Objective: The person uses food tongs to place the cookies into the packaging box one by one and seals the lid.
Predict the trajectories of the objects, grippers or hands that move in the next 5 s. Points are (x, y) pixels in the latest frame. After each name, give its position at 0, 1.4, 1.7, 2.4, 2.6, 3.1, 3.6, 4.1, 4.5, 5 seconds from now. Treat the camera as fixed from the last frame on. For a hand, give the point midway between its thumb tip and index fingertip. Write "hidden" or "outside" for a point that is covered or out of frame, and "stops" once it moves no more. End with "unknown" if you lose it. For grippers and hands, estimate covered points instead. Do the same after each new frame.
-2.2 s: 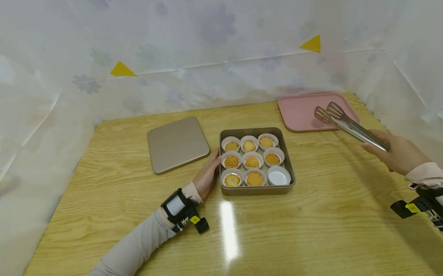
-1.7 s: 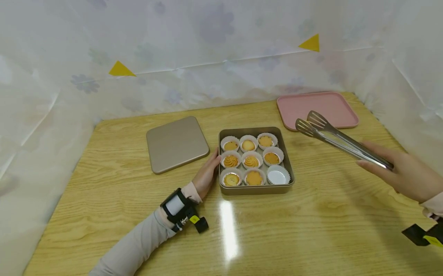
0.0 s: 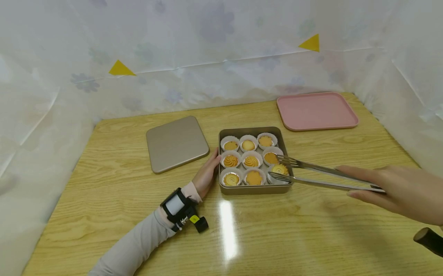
metal food tongs: (327, 176) (317, 175) (315, 167) (337, 147) (336, 147) (336, 149) (338, 149) (338, 152) stops
round yellow swirl cookie: (280, 170) (274, 178) stops
right hand: (345, 182) (330, 178) (333, 169) (352, 154) (352, 155) (352, 157) (355, 160) (359, 166) (358, 169) (358, 173)

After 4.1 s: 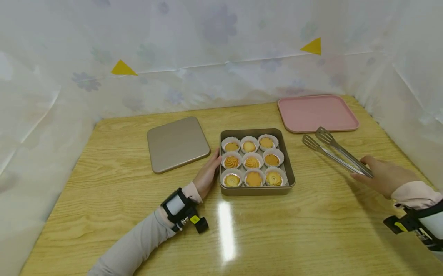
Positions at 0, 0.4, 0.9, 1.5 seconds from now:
right hand: (360, 169) (359, 172) (358, 175) (335, 139)

